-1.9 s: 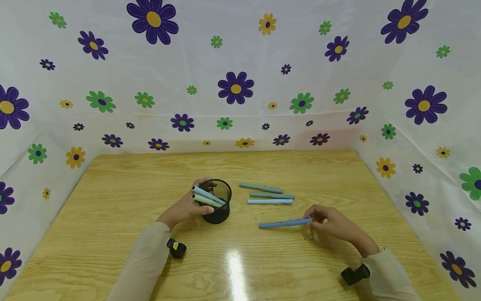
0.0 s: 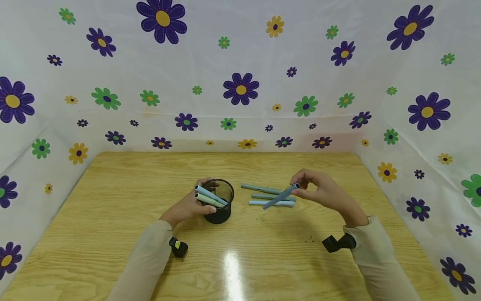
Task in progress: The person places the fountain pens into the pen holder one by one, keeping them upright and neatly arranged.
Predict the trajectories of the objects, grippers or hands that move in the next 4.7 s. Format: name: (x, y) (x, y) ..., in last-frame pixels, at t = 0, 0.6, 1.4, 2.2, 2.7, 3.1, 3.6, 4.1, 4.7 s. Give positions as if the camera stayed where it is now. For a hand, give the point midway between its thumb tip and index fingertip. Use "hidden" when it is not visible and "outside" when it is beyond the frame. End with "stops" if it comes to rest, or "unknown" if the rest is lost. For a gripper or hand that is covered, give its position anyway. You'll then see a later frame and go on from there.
dark blue fountain pen: (281, 196) (270, 190) (248, 179) (231, 186) (228, 193) (226, 197) (224, 199) (213, 196) (213, 196)
right hand: (292, 189) (280, 179) (255, 168) (237, 173) (229, 181) (226, 186) (224, 188) (234, 184) (255, 180)

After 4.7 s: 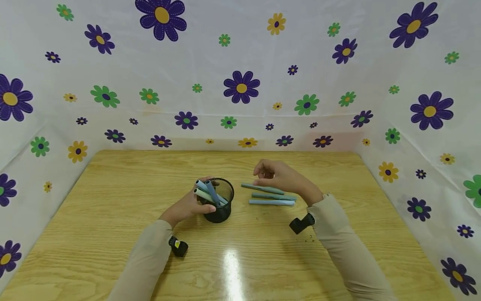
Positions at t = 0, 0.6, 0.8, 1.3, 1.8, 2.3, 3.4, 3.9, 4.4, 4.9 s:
right hand: (255, 179) (273, 184) (277, 185) (284, 192) (289, 199) (290, 202) (290, 203) (289, 205) stops

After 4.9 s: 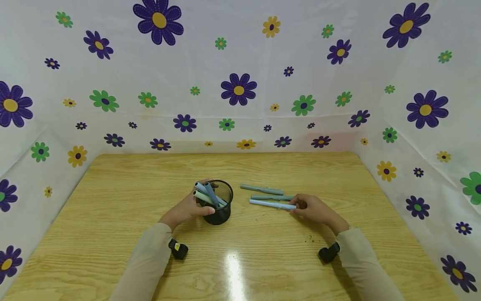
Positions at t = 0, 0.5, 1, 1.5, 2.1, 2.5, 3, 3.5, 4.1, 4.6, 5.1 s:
light blue fountain pen: (273, 204) (274, 203) (276, 203) (277, 201) (277, 201) (277, 200) (277, 196) (276, 193) (267, 184) (259, 179) (250, 172)
right hand: (290, 208) (291, 206) (293, 205) (295, 202) (294, 197) (293, 195) (287, 189) (281, 184) (272, 173) (264, 167) (255, 160)

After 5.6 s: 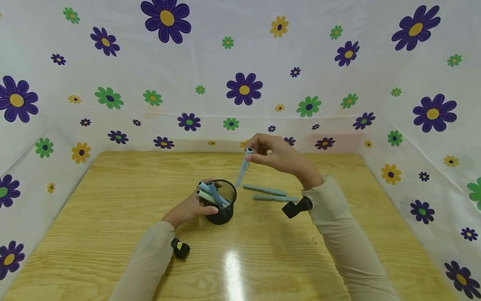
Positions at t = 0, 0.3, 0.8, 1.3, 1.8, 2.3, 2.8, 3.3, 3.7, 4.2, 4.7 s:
light blue fountain pen: (243, 168) (239, 171) (235, 176) (234, 182) (231, 190) (230, 192) (229, 195) (223, 189) stops
right hand: (249, 156) (243, 156) (239, 162) (236, 169) (232, 177) (229, 182) (230, 183) (244, 179) (259, 177) (278, 180) (290, 185)

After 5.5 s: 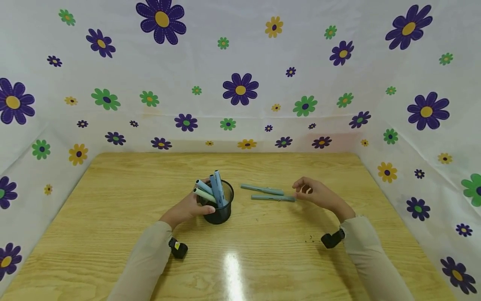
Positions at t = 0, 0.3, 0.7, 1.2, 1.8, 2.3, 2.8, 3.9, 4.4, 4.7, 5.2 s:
gray-green fountain pen: (274, 197) (274, 197) (274, 197) (274, 197) (274, 197) (274, 197) (274, 197) (275, 198) (281, 197) (284, 196) (285, 192)
right hand: (294, 191) (295, 193) (296, 197) (295, 200) (296, 200) (296, 201) (295, 200) (292, 200) (298, 198) (301, 193) (300, 186)

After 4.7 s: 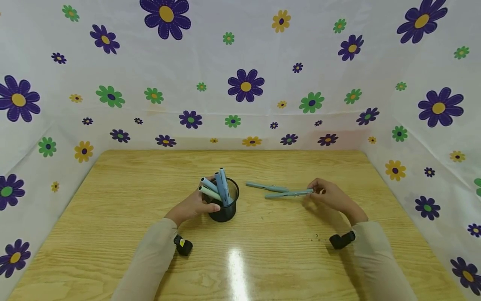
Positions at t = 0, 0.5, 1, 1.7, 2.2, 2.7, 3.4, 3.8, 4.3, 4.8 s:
gray-green fountain pen: (289, 194) (291, 190) (294, 188) (288, 179) (277, 171) (261, 170) (244, 174) (236, 177) (230, 183) (226, 189)
right hand: (306, 191) (306, 184) (304, 180) (298, 169) (287, 162) (271, 160) (254, 162) (243, 166) (233, 173) (229, 179)

